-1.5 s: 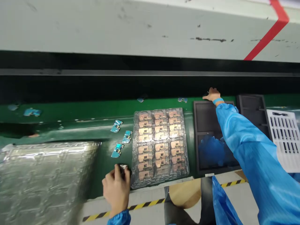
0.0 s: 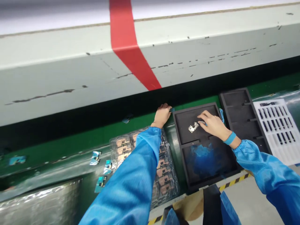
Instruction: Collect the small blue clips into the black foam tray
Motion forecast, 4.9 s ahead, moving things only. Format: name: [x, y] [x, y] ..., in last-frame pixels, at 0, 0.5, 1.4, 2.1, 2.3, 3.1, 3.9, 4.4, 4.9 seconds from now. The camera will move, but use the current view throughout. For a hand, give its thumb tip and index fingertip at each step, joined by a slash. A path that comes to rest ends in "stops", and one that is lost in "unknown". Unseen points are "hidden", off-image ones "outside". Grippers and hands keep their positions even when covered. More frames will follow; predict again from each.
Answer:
small blue clip: [172, 110] [186, 116] [187, 121] [187, 121] [187, 121] [187, 121] hidden hidden hidden
small blue clip: [127, 119] [127, 119] hidden [178, 109] [202, 113] [199, 117] hidden hidden hidden
small blue clip: [95, 158] [95, 158] [95, 158] [95, 158] [95, 158] [95, 152] [115, 163] [122, 156] [103, 168]
small blue clip: [100, 184] [100, 184] [100, 184] [100, 184] [100, 184] hidden hidden [101, 181] [89, 194]
left hand: [169, 112]/[172, 110] [184, 117]/[184, 114] [150, 112]/[151, 108] [176, 114]/[176, 107] [199, 117]/[200, 113] [94, 159]/[94, 152] [95, 178]/[99, 172] [112, 183]/[104, 181] [95, 195]/[90, 193]
right hand: [201, 122]/[199, 118] [195, 129]/[192, 126] [199, 129]/[199, 128] [197, 131]/[197, 127] [200, 130]/[198, 126] unknown

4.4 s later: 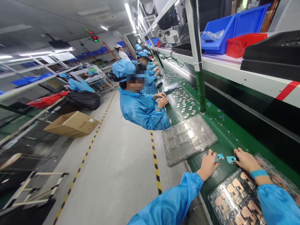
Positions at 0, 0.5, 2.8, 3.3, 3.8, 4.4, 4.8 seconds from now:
small blue clip: [219, 157] [216, 156] hidden outside outside outside outside
left hand: [218, 165]/[217, 158] [214, 160]/[213, 155] unknown
right hand: [237, 160]/[235, 157] [230, 159]/[233, 158] outside outside outside outside outside

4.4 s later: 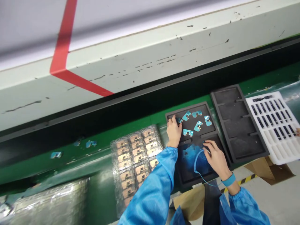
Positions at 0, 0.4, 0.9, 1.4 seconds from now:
small blue clip: [180, 121] [182, 123] [184, 126] [184, 126]
left hand: [179, 123]/[175, 115] [183, 125]/[178, 118] [180, 119]/[173, 118] [177, 134]/[178, 128]

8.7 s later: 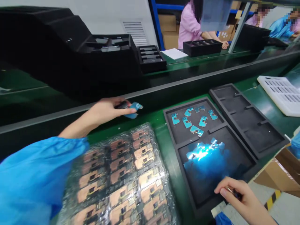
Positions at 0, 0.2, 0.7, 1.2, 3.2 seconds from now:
bunch of small blue clips: hidden [175, 110] [195, 115] [186, 119] hidden

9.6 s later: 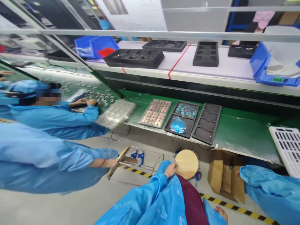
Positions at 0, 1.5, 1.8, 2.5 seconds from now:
black foam tray with blue film: [182, 119] [183, 121] [186, 124] [191, 128]
narrow empty black foam tray: [207, 122] [211, 128] [230, 139] [247, 140]
left hand: [181, 168]/[179, 166] [168, 134]/[165, 131] unknown
right hand: [212, 198]/[211, 202] [215, 150]/[219, 151] [238, 164]/[242, 166] [257, 163]/[260, 166]

